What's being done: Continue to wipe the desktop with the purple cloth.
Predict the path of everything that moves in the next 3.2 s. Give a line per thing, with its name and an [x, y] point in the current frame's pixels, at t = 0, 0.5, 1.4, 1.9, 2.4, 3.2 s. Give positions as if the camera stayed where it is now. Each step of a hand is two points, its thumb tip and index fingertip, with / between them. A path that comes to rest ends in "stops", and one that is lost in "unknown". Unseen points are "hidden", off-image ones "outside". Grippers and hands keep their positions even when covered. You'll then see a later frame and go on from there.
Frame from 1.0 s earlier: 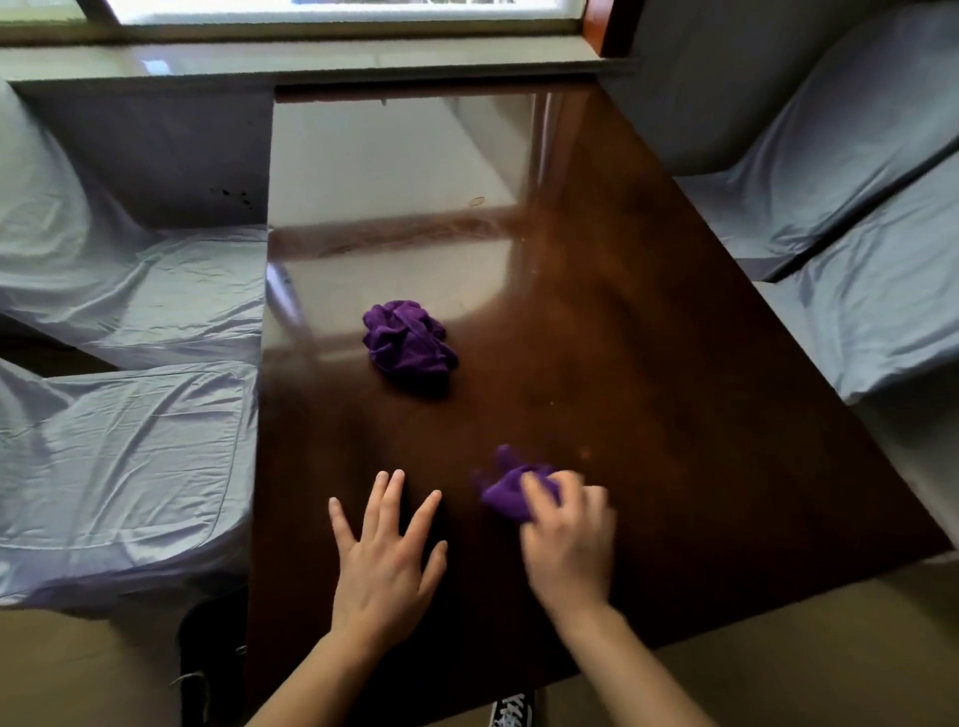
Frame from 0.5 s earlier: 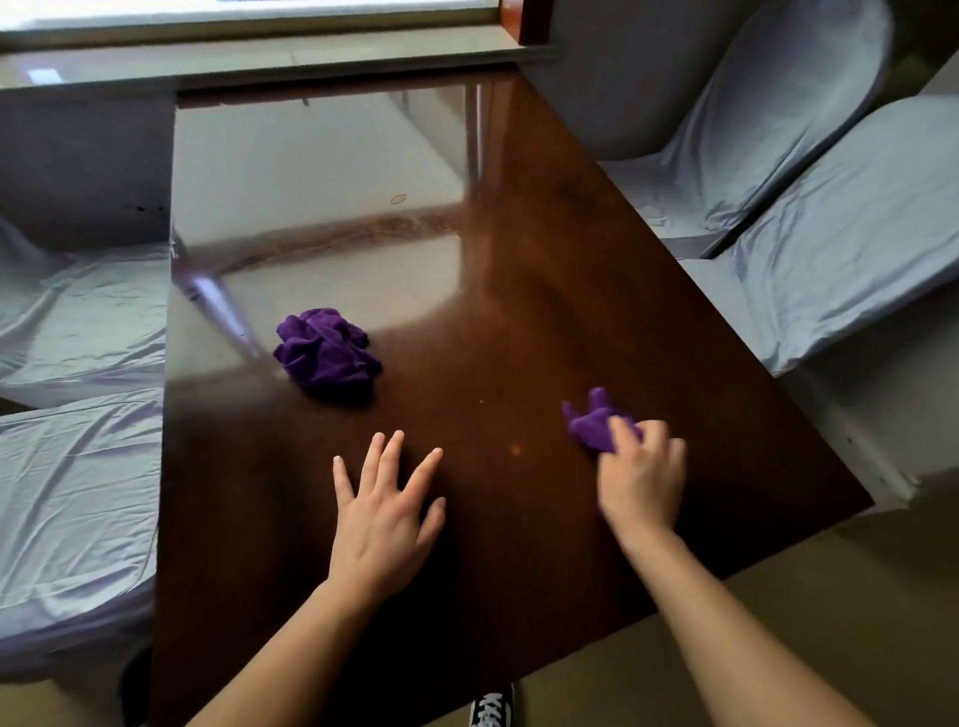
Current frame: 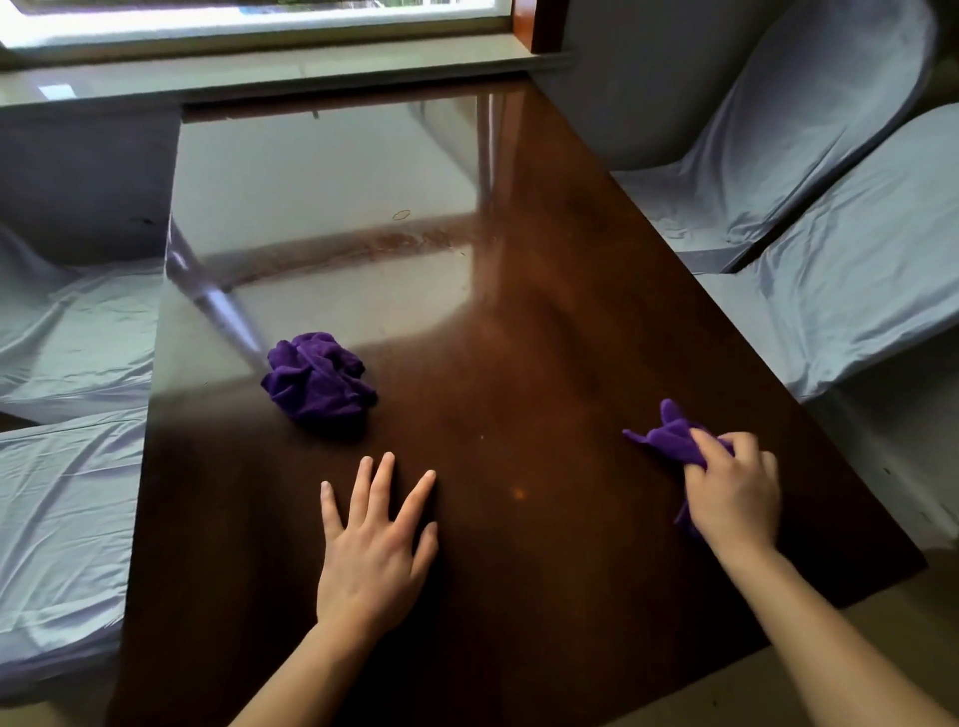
small purple wiping cloth: [683, 444] [471, 363] [441, 428] [381, 552] [182, 625] [214, 393]
left hand: [430, 525]/[424, 470] [411, 522]/[402, 479] [402, 515]/[382, 468] [295, 584]/[288, 529] [135, 625]/[154, 578] [208, 504]/[180, 462]
right hand: [701, 470]/[704, 441] [490, 363]/[480, 348] [467, 443]/[448, 411] [401, 616]/[389, 552] [187, 683]/[175, 650] [207, 398]/[223, 376]

